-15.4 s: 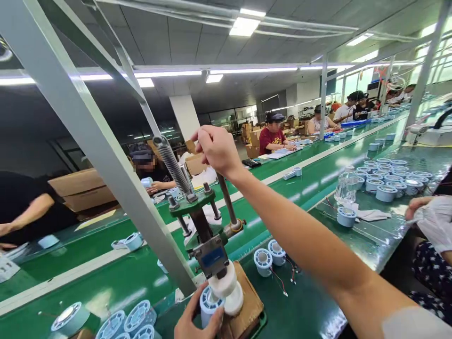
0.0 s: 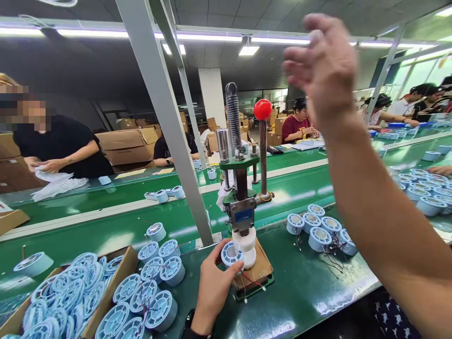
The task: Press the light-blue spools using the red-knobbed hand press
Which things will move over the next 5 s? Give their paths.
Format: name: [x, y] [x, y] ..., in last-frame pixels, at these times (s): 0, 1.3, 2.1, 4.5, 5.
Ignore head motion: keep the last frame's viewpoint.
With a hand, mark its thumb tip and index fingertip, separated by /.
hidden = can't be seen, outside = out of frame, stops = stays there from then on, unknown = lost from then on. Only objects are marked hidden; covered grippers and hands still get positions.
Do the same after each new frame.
red-knobbed press lever: [263, 143] [296, 158] [265, 143] stops
light-blue spool: [232, 255] [249, 261] [252, 251] hidden hidden
left hand: [243, 259]/[233, 240] [255, 265]/[246, 243] [90, 285]/[88, 278] outside/[223, 297] [229, 338]/[215, 297]
right hand: [303, 45]/[290, 31] [301, 131]/[290, 114] [245, 251]/[256, 228] outside/[225, 296] outside/[225, 293]

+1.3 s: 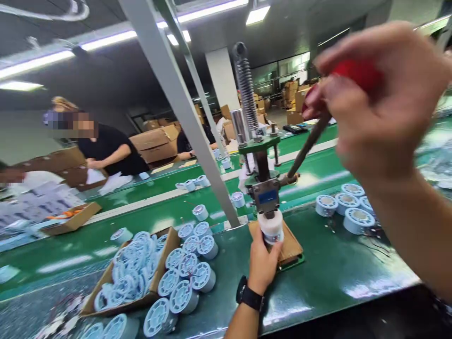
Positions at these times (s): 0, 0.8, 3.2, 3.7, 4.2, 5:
red-knobbed press lever: [321, 124] [281, 114] [281, 114] [281, 114] [281, 114] [310, 148]
light-blue spool: [272, 237] [274, 228] hidden hidden hidden hidden
light-blue spool: hidden hidden [256, 290] [257, 293] [247, 246] [266, 230]
left hand: [279, 240]/[268, 221] [144, 253]/[141, 248] [257, 299]/[251, 267] [259, 298]/[243, 266] [256, 251]/[242, 235] [273, 232]/[256, 210]
right hand: [329, 84]/[312, 66] [267, 228]/[277, 206] [266, 311]/[252, 266] [265, 311]/[252, 264] [280, 85]/[267, 55] unknown

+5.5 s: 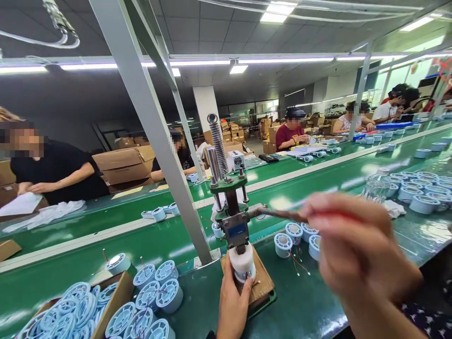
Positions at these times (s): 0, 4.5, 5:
red-knobbed press lever: [293, 216] [253, 164] [253, 164]
right hand: [322, 240]/[308, 240] outside/[235, 317] outside/[239, 314]

